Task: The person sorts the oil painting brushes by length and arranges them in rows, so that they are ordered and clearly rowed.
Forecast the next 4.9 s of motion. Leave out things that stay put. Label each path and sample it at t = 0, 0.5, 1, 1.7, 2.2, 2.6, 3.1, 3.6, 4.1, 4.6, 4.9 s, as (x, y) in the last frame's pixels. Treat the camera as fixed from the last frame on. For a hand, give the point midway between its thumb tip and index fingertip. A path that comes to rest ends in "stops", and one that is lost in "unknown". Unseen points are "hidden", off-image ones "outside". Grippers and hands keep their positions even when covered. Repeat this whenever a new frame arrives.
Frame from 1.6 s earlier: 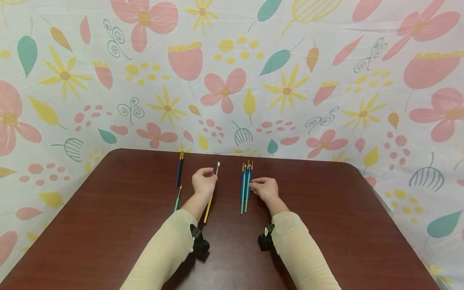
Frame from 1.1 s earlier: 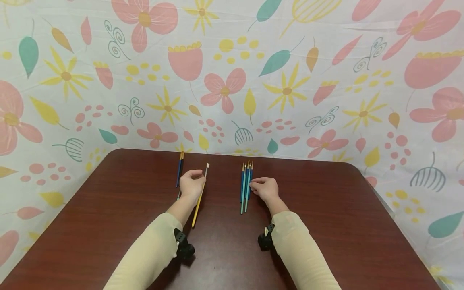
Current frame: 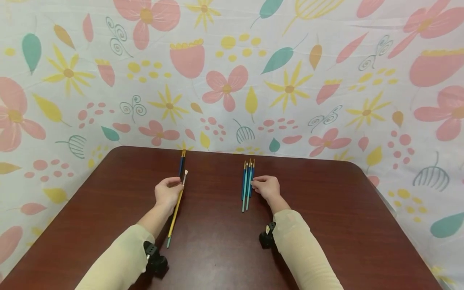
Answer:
long yellow paintbrush: (178, 205) (171, 210) (169, 215) stops
left hand: (190, 183) (183, 189) (184, 192) (188, 192) (188, 190) (186, 184) (195, 181) (207, 178) (221, 176) (237, 174) (245, 174)

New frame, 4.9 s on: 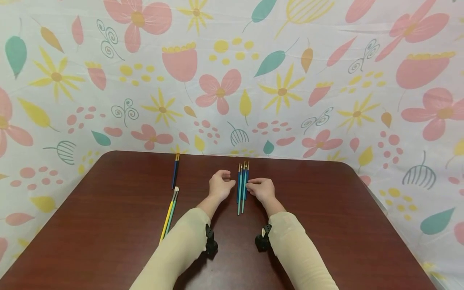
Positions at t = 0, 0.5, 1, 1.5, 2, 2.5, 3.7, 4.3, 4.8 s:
short blue paintbrush: (239, 182) (239, 182) (238, 181) (237, 181) (236, 180) (236, 179) (223, 178) (207, 174) (195, 173)
left hand: (240, 176) (245, 175) (245, 176) (244, 176) (243, 176) (243, 176) (229, 174) (214, 169) (203, 168)

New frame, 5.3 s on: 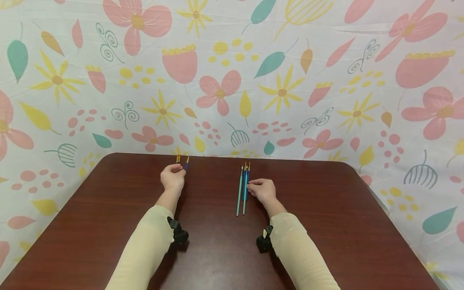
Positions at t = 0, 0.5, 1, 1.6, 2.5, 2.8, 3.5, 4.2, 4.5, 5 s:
short blue paintbrush: (184, 173) (173, 173) stops
left hand: (190, 168) (179, 167) (177, 170) (178, 168) (180, 166) (179, 165) (186, 163) (210, 166) (221, 168) (236, 173)

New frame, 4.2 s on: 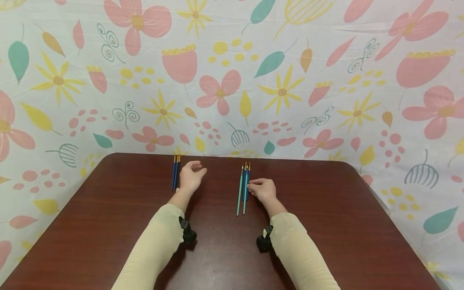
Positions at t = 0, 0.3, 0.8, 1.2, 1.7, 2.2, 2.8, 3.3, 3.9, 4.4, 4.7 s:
long green paintbrush: (240, 191) (240, 191) (240, 191) (240, 191) (240, 191) (239, 190) (235, 190) (235, 189) (233, 187) (230, 188) (230, 190)
left hand: (210, 165) (221, 168) (236, 173) (245, 176) (247, 177) (245, 176) (244, 177) stops

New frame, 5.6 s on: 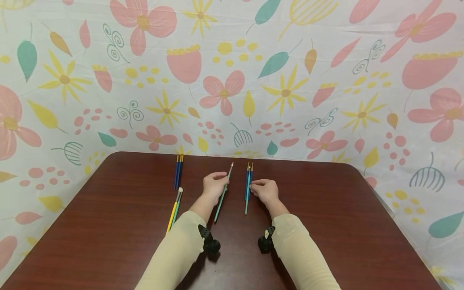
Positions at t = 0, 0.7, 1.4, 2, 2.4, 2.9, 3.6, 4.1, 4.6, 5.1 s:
long green paintbrush: (224, 193) (210, 196) (191, 198) (176, 199) (169, 204) (168, 210) (168, 219) stops
left hand: (235, 177) (219, 176) (200, 175) (186, 177) (181, 180) (179, 186) (182, 195) (182, 198) (181, 195) (186, 189)

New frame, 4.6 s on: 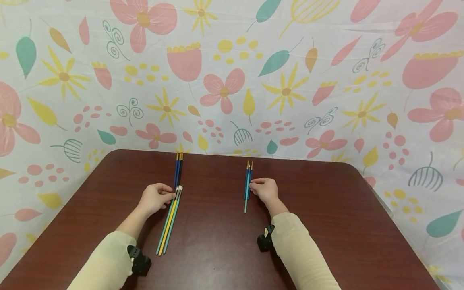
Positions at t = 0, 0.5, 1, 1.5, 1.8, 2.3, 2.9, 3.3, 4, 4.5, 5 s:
left hand: (181, 193) (186, 187) (198, 182) (211, 176) (217, 173) (229, 173) (244, 174) (250, 175) stops

